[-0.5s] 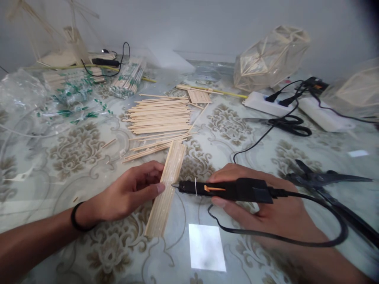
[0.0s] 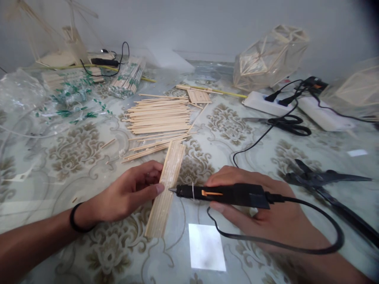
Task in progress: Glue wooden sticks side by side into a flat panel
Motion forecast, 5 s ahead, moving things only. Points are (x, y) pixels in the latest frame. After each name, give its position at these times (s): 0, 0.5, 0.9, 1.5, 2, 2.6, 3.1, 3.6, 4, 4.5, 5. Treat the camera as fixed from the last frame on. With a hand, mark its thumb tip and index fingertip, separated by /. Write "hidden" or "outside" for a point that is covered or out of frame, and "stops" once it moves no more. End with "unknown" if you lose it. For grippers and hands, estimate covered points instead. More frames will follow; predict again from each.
flat wooden stick panel: (165, 189) (166, 189) (164, 189) (165, 188) (165, 187) (165, 186) (165, 186) (165, 188) (162, 193) (161, 203) (153, 213)
black hot glue gun: (223, 195) (220, 200) (222, 195) (222, 193) (221, 194) (218, 206) (221, 190) (219, 196) (219, 194) (223, 194) (229, 187)
left hand: (169, 185)/(172, 183) (169, 185)/(169, 181) (167, 185)/(166, 180) (168, 183)/(164, 177) (167, 183)/(166, 178) (166, 183)/(168, 173) (165, 183)/(166, 172) (165, 183)/(169, 171) (166, 190)/(166, 191) (172, 196)/(166, 197) (164, 209)/(151, 208)
right hand: (210, 197)/(212, 193) (209, 199)/(212, 197) (211, 197)/(215, 195) (209, 195)/(212, 194) (211, 195)/(211, 192) (209, 202)/(209, 200) (207, 195)/(206, 192) (208, 198)/(207, 195) (207, 198)/(205, 192) (210, 196)/(207, 188) (210, 190)/(211, 181)

